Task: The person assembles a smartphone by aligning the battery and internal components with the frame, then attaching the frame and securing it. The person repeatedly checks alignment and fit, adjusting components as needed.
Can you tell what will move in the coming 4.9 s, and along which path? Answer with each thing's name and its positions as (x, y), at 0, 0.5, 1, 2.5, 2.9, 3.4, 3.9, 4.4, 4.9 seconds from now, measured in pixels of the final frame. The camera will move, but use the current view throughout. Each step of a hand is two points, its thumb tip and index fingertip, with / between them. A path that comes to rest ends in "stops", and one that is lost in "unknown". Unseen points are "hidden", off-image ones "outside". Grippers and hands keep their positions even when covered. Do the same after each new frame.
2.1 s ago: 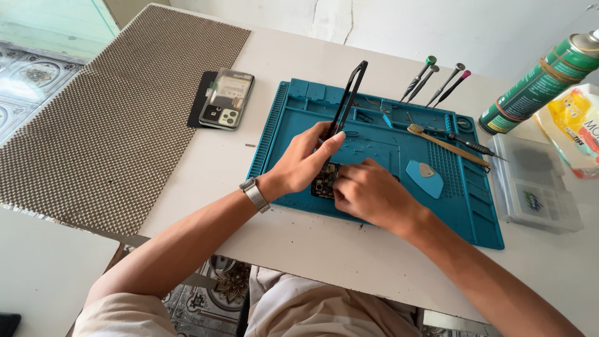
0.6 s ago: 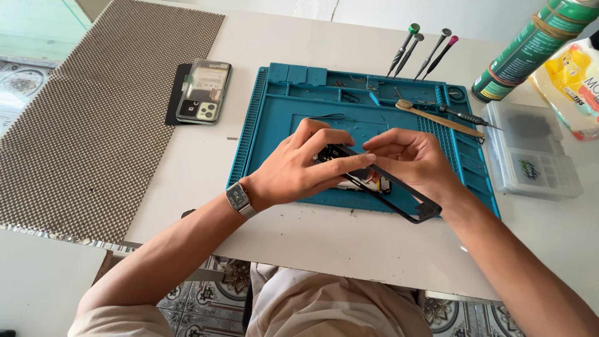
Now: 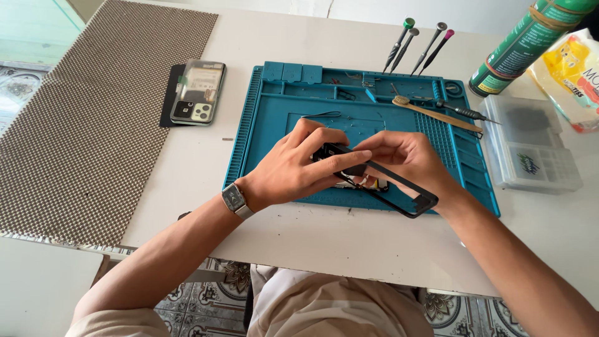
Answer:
black plastic phone frame: (374, 179) (374, 183) (374, 180) (364, 123) stops
left hand: (339, 175)/(370, 155) (339, 184)/(370, 157) (341, 182)/(369, 154) (344, 171)/(336, 99) (346, 172)/(337, 102) (345, 170)/(335, 103) (347, 169)/(339, 103) (344, 166)/(334, 102) (341, 163)/(337, 118)
right hand: (364, 166)/(357, 156) (360, 171)/(349, 155) (358, 173)/(348, 160) (364, 162)/(362, 147) (365, 160)/(366, 139) (366, 161)/(364, 142) (363, 159)/(367, 138) stops

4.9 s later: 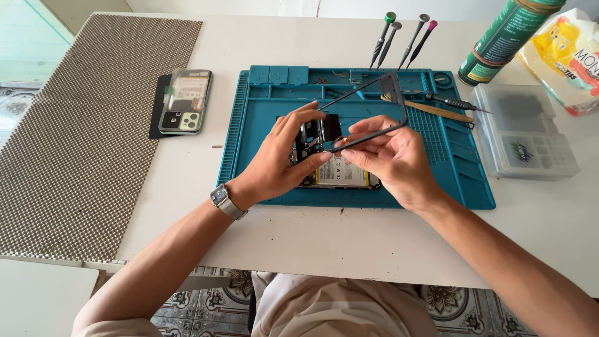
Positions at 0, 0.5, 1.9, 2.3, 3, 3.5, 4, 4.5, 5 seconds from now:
black plastic phone frame: (348, 122) (349, 119) (350, 121) (350, 124) (351, 135) (350, 128) stops
left hand: (329, 162)/(322, 117) (327, 162)/(324, 140) (326, 159)/(327, 149) (328, 160)/(328, 150) (323, 160)/(325, 150) (326, 159)/(320, 153) (324, 158)/(322, 153) stops
right hand: (349, 154)/(353, 133) (349, 152)/(352, 136) (347, 157)/(343, 148) (343, 159)/(340, 152) (342, 159)/(338, 153) (341, 161)/(337, 155) (338, 164)/(333, 157) (340, 162)/(334, 157) (343, 162)/(338, 156)

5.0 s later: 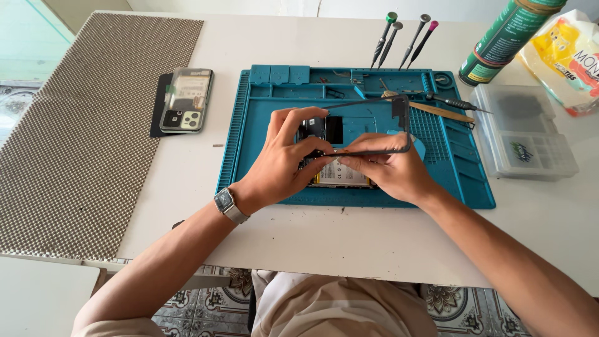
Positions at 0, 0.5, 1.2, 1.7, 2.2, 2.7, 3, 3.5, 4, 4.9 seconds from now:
black plastic phone frame: (352, 130) (338, 137) (334, 140) (338, 137) (338, 136) (330, 153) (325, 169) (328, 169) stops
left hand: (331, 164)/(327, 152) (320, 168)/(316, 163) (318, 161)/(318, 153) (315, 158)/(323, 148) (322, 158)/(274, 87) (303, 149)/(304, 135) (302, 162)/(287, 160) (307, 162)/(296, 159) (311, 158)/(297, 152) (312, 160)/(298, 153)
right hand: (343, 162)/(339, 156) (384, 126)/(384, 102) (352, 166)/(360, 114) (352, 166)/(368, 112) (353, 166)/(368, 112) (348, 183)/(350, 129) (340, 198)/(337, 144) (337, 198)/(339, 143) (324, 199)/(322, 185) (329, 194)/(321, 181)

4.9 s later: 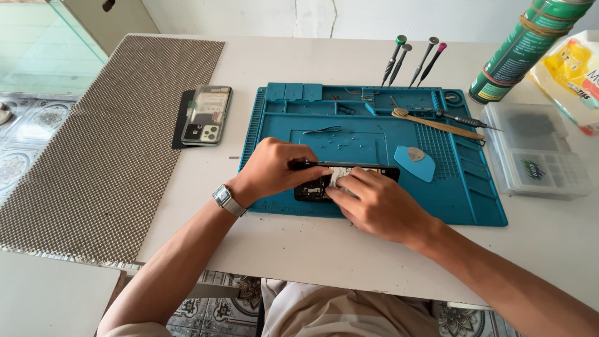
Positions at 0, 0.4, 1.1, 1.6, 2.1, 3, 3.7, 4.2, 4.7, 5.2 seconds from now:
right hand: (341, 206)/(333, 193) (346, 204)/(332, 194) (349, 206)/(330, 196) (342, 200)/(330, 189) (351, 205)/(329, 196) (334, 210)/(325, 193) (332, 206)/(329, 194) (328, 208)/(332, 196) (324, 214)/(332, 194) (325, 214)/(330, 194)

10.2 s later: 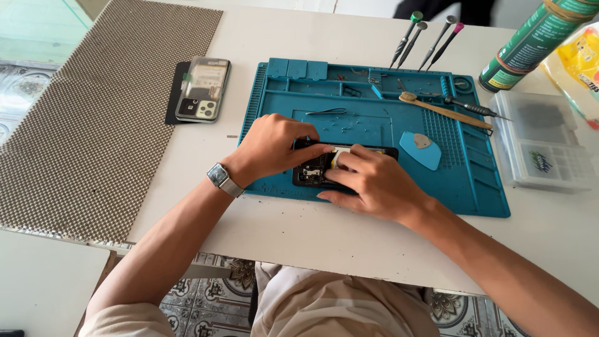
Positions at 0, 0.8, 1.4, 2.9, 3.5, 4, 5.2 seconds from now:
left hand: (328, 150)/(313, 146) (327, 151)/(312, 145) (326, 147)/(311, 141) (324, 148)/(311, 142) (327, 145)/(313, 141) (328, 142)/(312, 141) (319, 188)/(330, 146)
right hand: (322, 198)/(331, 179) (317, 209)/(333, 183) (322, 210)/(330, 174) outside/(354, 331) (351, 201)/(348, 175) (344, 195)/(340, 181) (341, 193)/(339, 184)

